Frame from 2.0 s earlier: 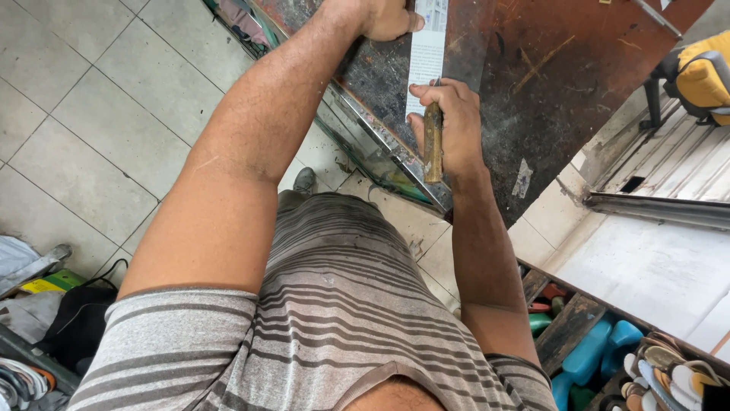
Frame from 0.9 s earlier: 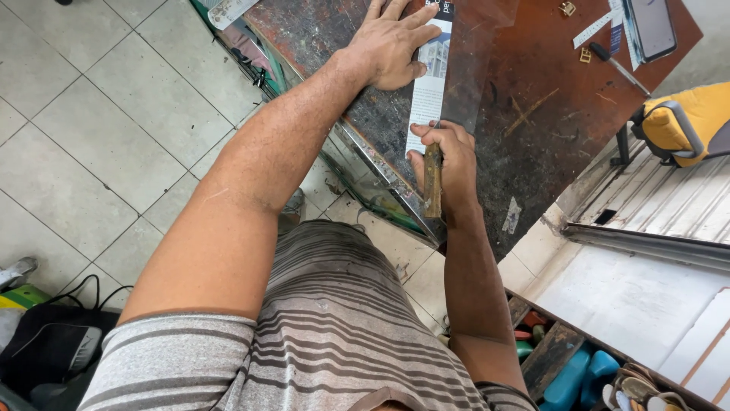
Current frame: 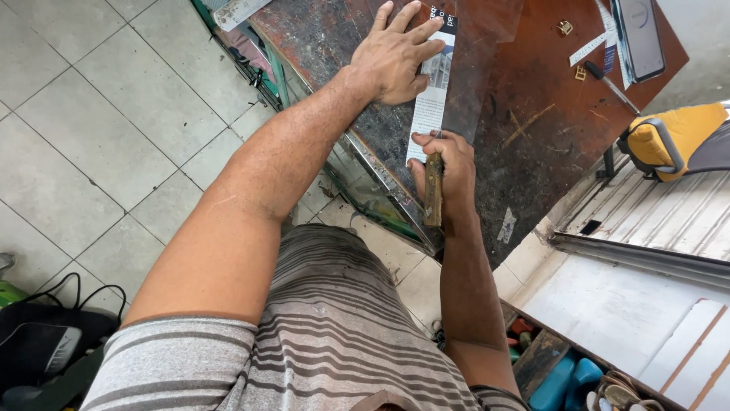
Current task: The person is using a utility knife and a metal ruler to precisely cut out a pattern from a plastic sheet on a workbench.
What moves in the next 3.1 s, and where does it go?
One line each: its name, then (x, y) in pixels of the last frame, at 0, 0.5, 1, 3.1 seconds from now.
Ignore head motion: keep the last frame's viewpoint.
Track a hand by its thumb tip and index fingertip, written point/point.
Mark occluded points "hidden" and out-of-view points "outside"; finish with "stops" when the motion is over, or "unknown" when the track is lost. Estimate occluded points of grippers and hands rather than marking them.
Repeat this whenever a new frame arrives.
left hand: (433, 80)/(443, 42) (426, 62)/(432, 49) (423, 57)/(418, 58) (439, 84)/(435, 55)

